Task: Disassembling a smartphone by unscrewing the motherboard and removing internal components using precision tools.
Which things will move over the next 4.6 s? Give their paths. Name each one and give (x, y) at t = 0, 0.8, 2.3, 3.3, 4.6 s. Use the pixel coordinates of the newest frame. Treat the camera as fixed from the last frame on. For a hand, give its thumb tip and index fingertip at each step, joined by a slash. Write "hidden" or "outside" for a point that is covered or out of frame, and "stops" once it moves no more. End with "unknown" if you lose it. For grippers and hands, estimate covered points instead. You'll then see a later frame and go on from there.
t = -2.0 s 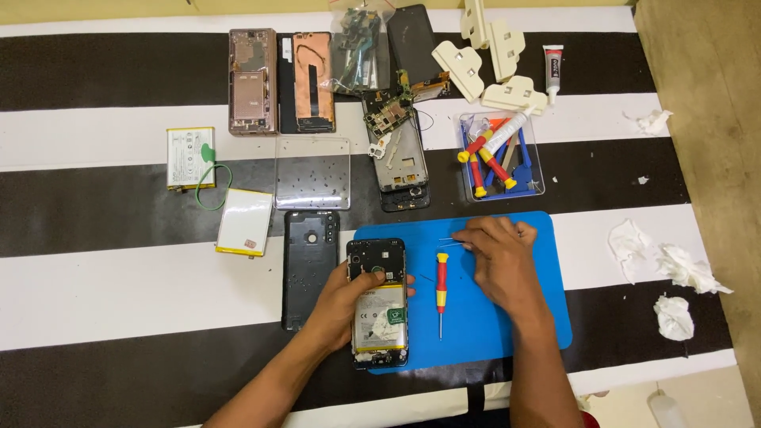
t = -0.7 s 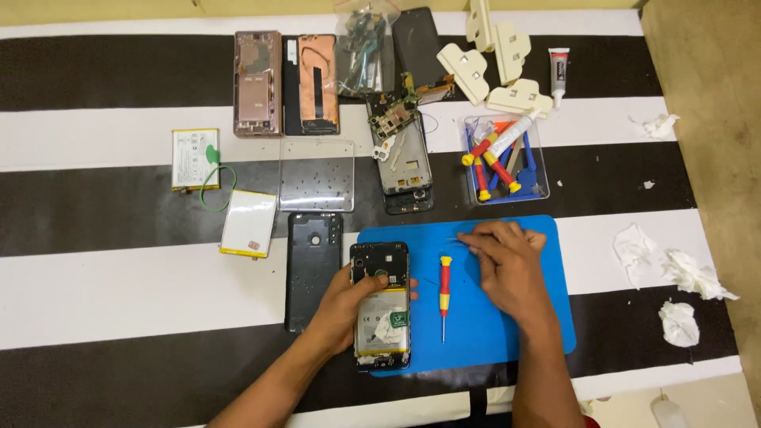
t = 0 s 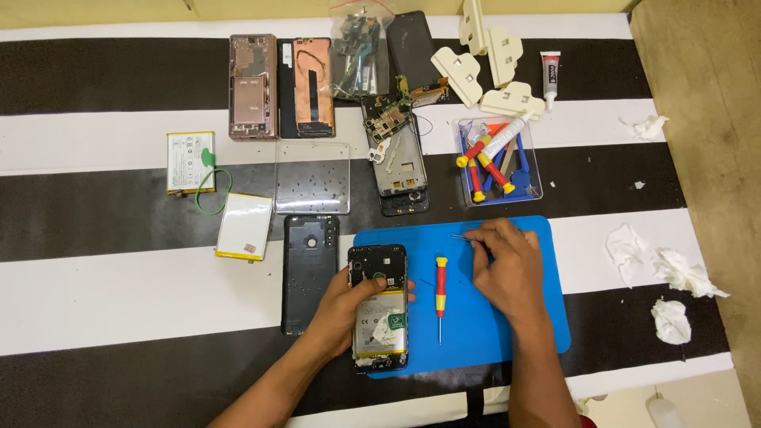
opened black smartphone with exposed battery: (378, 309) (379, 309) (392, 323) (393, 322) (390, 317)
red and yellow precision screwdriver: (441, 292) (441, 292) (441, 292) (441, 292) (451, 248)
metal tweezers with dark blue grip: (474, 239) (472, 240) (455, 271) (466, 247) (448, 250)
left hand: (386, 278)/(396, 264) (386, 280)/(398, 263) (410, 297)/(414, 288) (406, 297)/(409, 291) (402, 283)/(407, 273)
right hand: (473, 244)/(465, 233) (466, 246)/(461, 234) (441, 272)/(432, 267) (454, 250)/(448, 237) (466, 244)/(492, 238)

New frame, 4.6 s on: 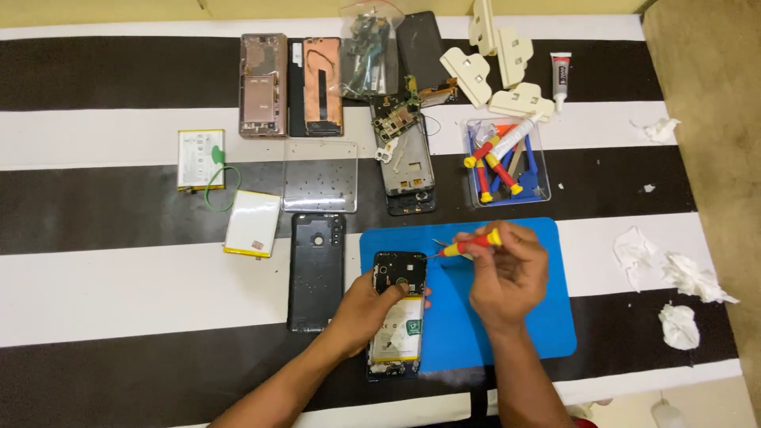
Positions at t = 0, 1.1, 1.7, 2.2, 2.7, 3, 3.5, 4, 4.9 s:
red and yellow precision screwdriver: (459, 247) (449, 254) (446, 265) (450, 263) (459, 262) (457, 264) (461, 261) (454, 271) (461, 270)
right hand: (474, 244)/(500, 238) (444, 256)/(471, 253) (436, 273)/(459, 258) (459, 273)/(466, 264) (443, 269)/(477, 254) (442, 275)/(472, 261) (449, 268)/(478, 248) (455, 264)/(453, 254) (452, 259)/(447, 258)

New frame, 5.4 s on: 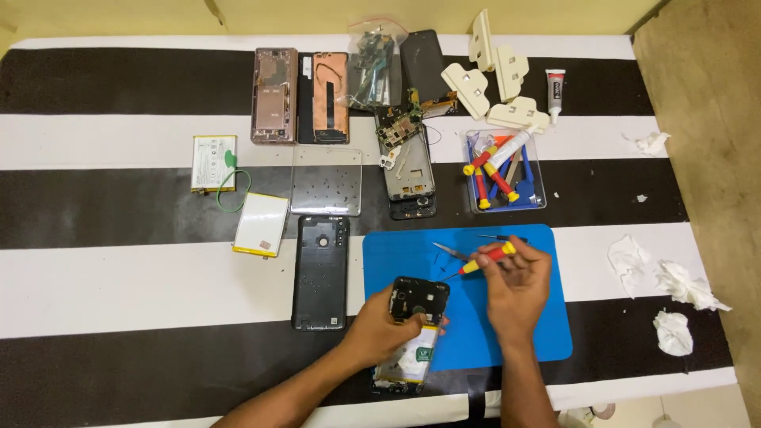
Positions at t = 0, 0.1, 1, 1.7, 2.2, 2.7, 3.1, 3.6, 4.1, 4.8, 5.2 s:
opened black smartphone with exposed battery: (410, 336) (413, 343) (411, 345) (427, 401) (426, 402) (422, 398) (387, 327) (381, 315) stops
red and yellow precision screwdriver: (483, 260) (484, 254) (415, 292) stops
metal tweezers with dark blue grip: (458, 254) (458, 254) (465, 261) (361, 276) (353, 286) (356, 282) (465, 272) (480, 283) (477, 286) (471, 294) (470, 295)
left hand: (428, 315)/(431, 297) (432, 328)/(437, 307) (430, 326)/(438, 308) (434, 407)/(444, 390) (435, 410)/(444, 393) (428, 401)/(430, 385) (412, 299)/(419, 295) (398, 288)/(399, 286) (395, 286)/(400, 277) stops
right hand: (482, 260)/(510, 240) (486, 253)/(515, 235) (469, 270)/(474, 263) (378, 274)/(362, 268) (357, 286)/(356, 279) (362, 285)/(362, 279) (467, 281)/(466, 271) (484, 286)/(479, 280) (479, 296)/(478, 284) (470, 303)/(473, 295) (471, 303)/(473, 295)

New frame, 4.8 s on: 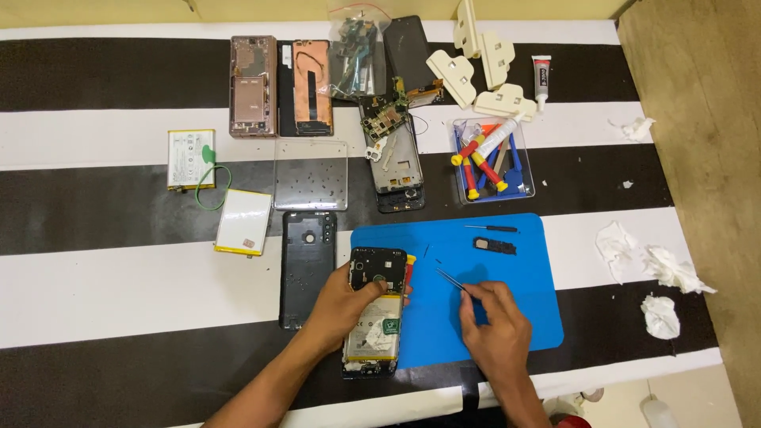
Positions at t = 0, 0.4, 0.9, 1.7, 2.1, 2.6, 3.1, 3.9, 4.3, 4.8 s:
opened black smartphone with exposed battery: (375, 313) (376, 312) (376, 316) (385, 318) (385, 317) (386, 319) (386, 320) (385, 320) (384, 318) (348, 289)
metal tweezers with dark blue grip: (463, 287) (461, 287) (464, 287) (445, 278) (446, 277) (447, 278) (445, 275) (446, 276) (451, 274) (458, 278)
left hand: (388, 280)/(395, 270) (387, 282)/(393, 271) (392, 283)/(398, 271) (399, 285)/(408, 278) (402, 285)/(407, 276) (401, 285)/(408, 279) (397, 282)/(407, 278) (396, 283)/(406, 276) (396, 282)/(406, 279) (353, 254)/(365, 249)
right hand: (462, 295)/(464, 287) (462, 295)/(464, 287) (467, 294)/(464, 289) (446, 277)/(440, 276) (446, 278)/(441, 277) (443, 279)/(440, 277) (442, 278)/(437, 273) (443, 279)/(439, 273) (450, 278)/(445, 272) (446, 285)/(445, 269)

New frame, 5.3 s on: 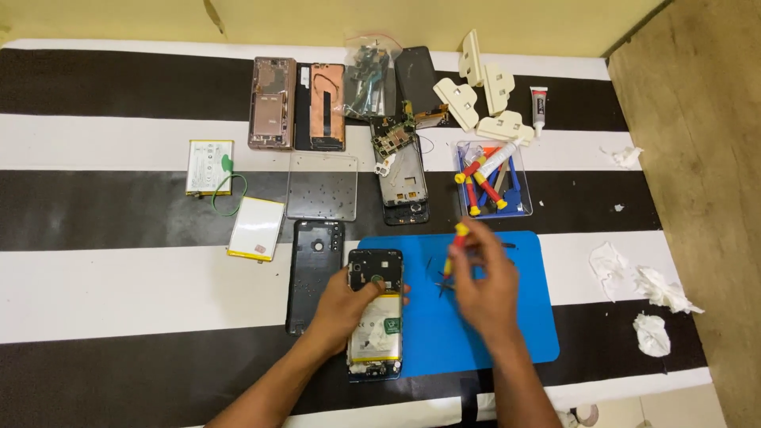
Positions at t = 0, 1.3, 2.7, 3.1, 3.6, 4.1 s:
right hand: (452, 252)/(462, 220) (452, 265)/(478, 248) (451, 258)/(483, 253) (446, 262)/(484, 263) (456, 261)/(476, 249) (451, 261)/(484, 260)

